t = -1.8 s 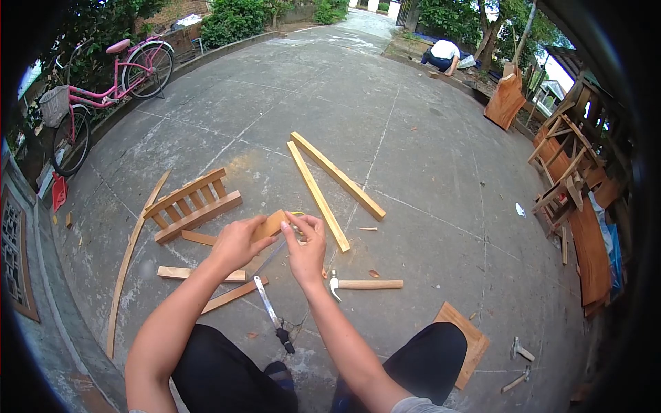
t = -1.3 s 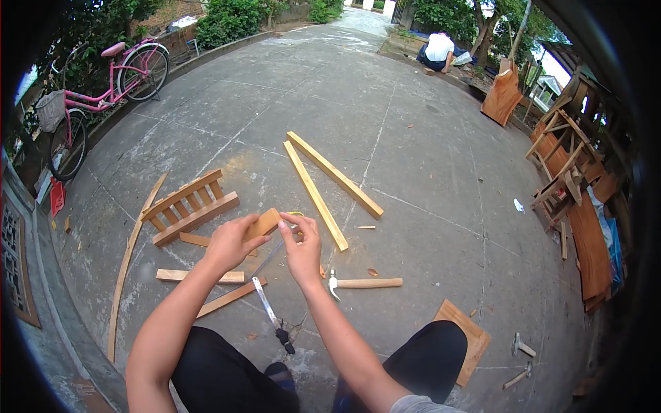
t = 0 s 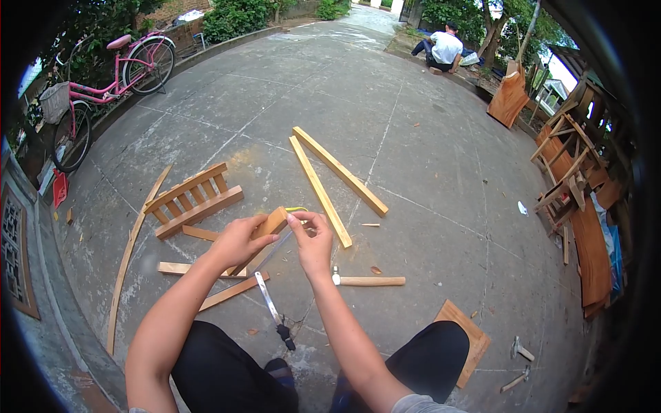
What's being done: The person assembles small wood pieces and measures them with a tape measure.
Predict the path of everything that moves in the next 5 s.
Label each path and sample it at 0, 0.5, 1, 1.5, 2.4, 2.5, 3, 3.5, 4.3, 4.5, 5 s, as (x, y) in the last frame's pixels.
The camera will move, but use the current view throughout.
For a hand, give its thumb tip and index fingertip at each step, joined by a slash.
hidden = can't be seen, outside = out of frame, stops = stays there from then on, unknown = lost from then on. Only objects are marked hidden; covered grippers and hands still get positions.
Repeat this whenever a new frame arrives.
left hand: (277, 240)/(266, 221) (275, 240)/(265, 222) (275, 239)/(264, 222) (276, 240)/(264, 220) (276, 239)/(267, 218) (275, 241)/(268, 219) (273, 242)/(267, 219) (272, 240)/(266, 215) (273, 243)/(269, 220) (274, 244)/(270, 221) (268, 256)/(254, 215)
right hand: (290, 219)/(293, 219) (288, 219)/(292, 221) (289, 220)/(294, 222) (293, 217)/(295, 222) (291, 215)/(286, 227) (291, 216)/(286, 228) (292, 215)/(286, 226) (293, 215)/(288, 225) (285, 218)/(276, 235) (285, 218)/(277, 235) (295, 215)/(286, 237)

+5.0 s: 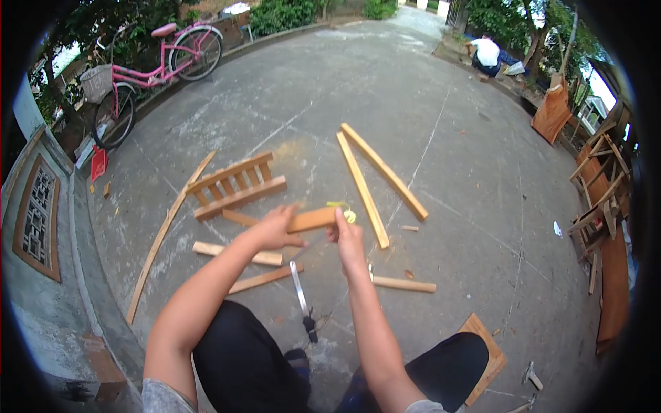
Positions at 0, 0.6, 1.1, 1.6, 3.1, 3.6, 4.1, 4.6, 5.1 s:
short flat wooden slat: (309, 219) (324, 244) (323, 249) (322, 261) (323, 255) (319, 260) (322, 254) (326, 254) (312, 246)
short flat wooden slat: (312, 224) (328, 247) (326, 251) (325, 263) (327, 257) (322, 261) (325, 255) (329, 254) (316, 248)
left hand: (307, 246)/(298, 205) (303, 254)/(293, 234) (299, 253)/(289, 234) stops
right hand: (339, 209)/(327, 229) (336, 223)/(341, 237) (332, 230)/(340, 239) (327, 247)/(335, 252) (324, 247)/(338, 240) (317, 251)/(330, 232) (310, 253)/(324, 248) (320, 249)/(332, 241) (315, 256)/(320, 246)

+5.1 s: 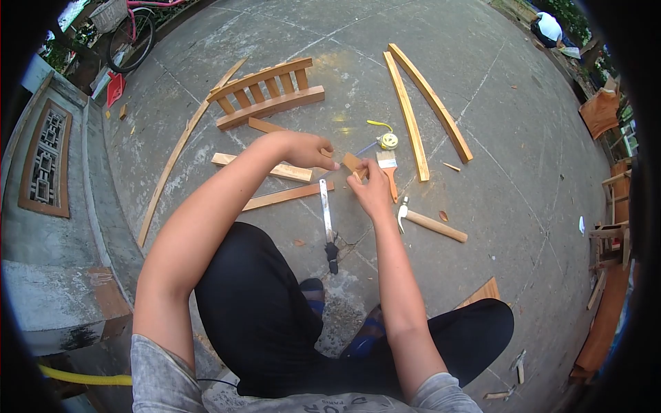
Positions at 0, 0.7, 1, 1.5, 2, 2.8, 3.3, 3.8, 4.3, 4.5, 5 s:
short flat wooden slat: (353, 164) (353, 182) (350, 186) (347, 159) (354, 115) (329, 81) (324, 75) (376, 79) (379, 83) (373, 90) (368, 89)
short flat wooden slat: (357, 167) (356, 184) (353, 189) (347, 176) (348, 175) (414, 90) (375, 67) (606, 102) (590, 89) (484, 68) (502, 81)
left hand: (339, 170)/(326, 148) (340, 170)/(327, 149) (340, 173)/(330, 153) (355, 180)/(348, 141) (352, 128)/(352, 113) (335, 90)/(321, 97) (337, 87)/(320, 102) (388, 92)/(366, 106) (392, 95)/(370, 110) (386, 99)/(363, 112) (379, 101)/(358, 114)
right hand: (354, 177)/(362, 165) (357, 176)/(364, 171) (356, 176)/(365, 174) (369, 144)/(371, 148) (397, 132)/(385, 138) (414, 120)/(405, 114) (398, 117)/(402, 108) (537, 103)/(532, 100) (536, 130)/(524, 116) (511, 154)/(498, 141) (487, 152)/(480, 146)

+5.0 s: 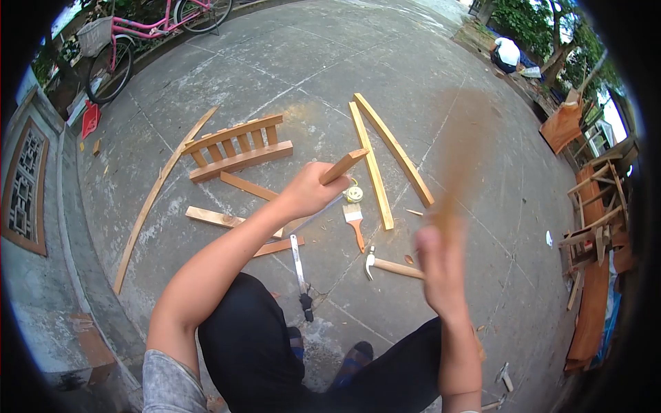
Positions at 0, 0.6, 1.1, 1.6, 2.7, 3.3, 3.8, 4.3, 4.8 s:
short flat wooden slat: (340, 168) (344, 170) (349, 172) (373, 222) (389, 225) (375, 184) (378, 193) (376, 197) (371, 205)
short flat wooden slat: (460, 165) (479, 170) (472, 167) (487, 201) (478, 192) (428, 191) (467, 185) (444, 190) (465, 211)
left hand: (350, 180)/(331, 191) (354, 182)/(335, 192) (359, 182)/(339, 191) (373, 227)/(370, 212) (391, 227)/(387, 215) (385, 186)/(367, 194) (382, 197)/(370, 198) (381, 202)/(376, 195) (372, 211)/(372, 198)
right hand: (442, 231)/(437, 222) (465, 227)/(458, 218) (446, 229)/(445, 219) (438, 239)/(424, 241) (438, 232)/(426, 240) (437, 236)/(423, 235) (451, 242)/(433, 246) (436, 234)/(430, 223) (431, 233)/(426, 222)

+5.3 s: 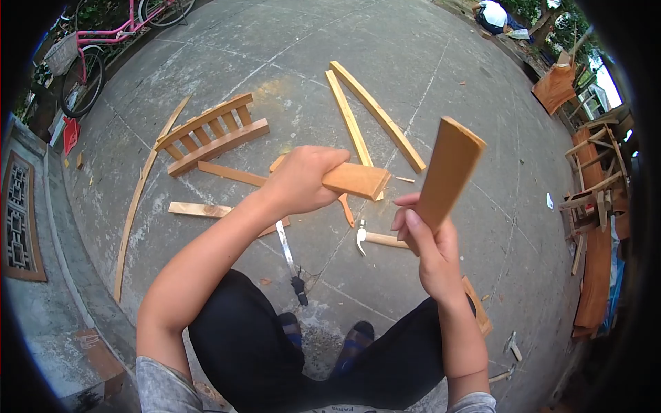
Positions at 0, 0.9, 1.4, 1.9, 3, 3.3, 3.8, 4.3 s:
short flat wooden slat: (339, 177) (336, 160) (332, 149) (331, 148) (323, 144) stops
short flat wooden slat: (444, 181) (394, 169) (518, 172) (416, 141) (442, 143) (388, 156) (364, 160) (482, 165)
left hand: (343, 184)/(334, 172) (351, 163)/(330, 171) (347, 169)/(331, 178) (344, 167)/(328, 176) (338, 163)/(319, 170) (338, 159)/(318, 166) stops
right hand: (406, 217)/(398, 204) (406, 211)/(396, 205) (438, 196)/(429, 178) (420, 202)/(406, 199) (415, 214)/(413, 210) (409, 223)/(409, 208) (402, 210)/(400, 195) (412, 221)/(407, 210)

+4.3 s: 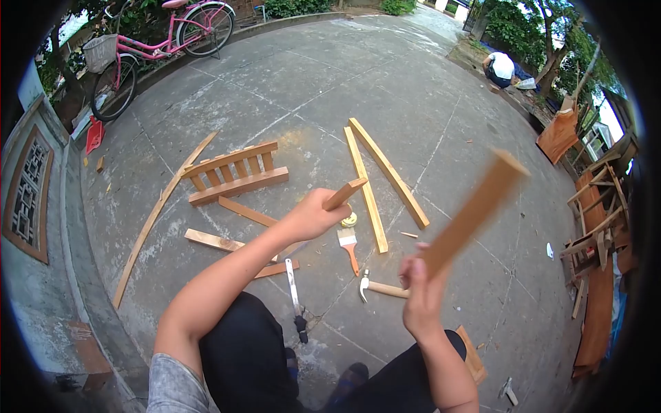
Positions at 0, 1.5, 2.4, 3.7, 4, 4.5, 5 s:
short flat wooden slat: (341, 196) (333, 194) (339, 199) (341, 196) (342, 200) (358, 242) (364, 254)
short flat wooden slat: (467, 220) (401, 211) (444, 206) (501, 227) (446, 201) (393, 236) (432, 232)
left hand: (349, 213)/(333, 218) (346, 204)/(328, 215) (356, 209)/(342, 216) (355, 205)/(340, 221) (356, 209)/(344, 223) (370, 254)/(365, 256) (366, 262)/(365, 255)
right hand: (409, 264)/(405, 256) (397, 270)/(398, 256) (409, 265)/(406, 257) (422, 264)/(422, 257) (405, 262)/(409, 251) (389, 271)/(388, 260) (401, 259)/(387, 273)

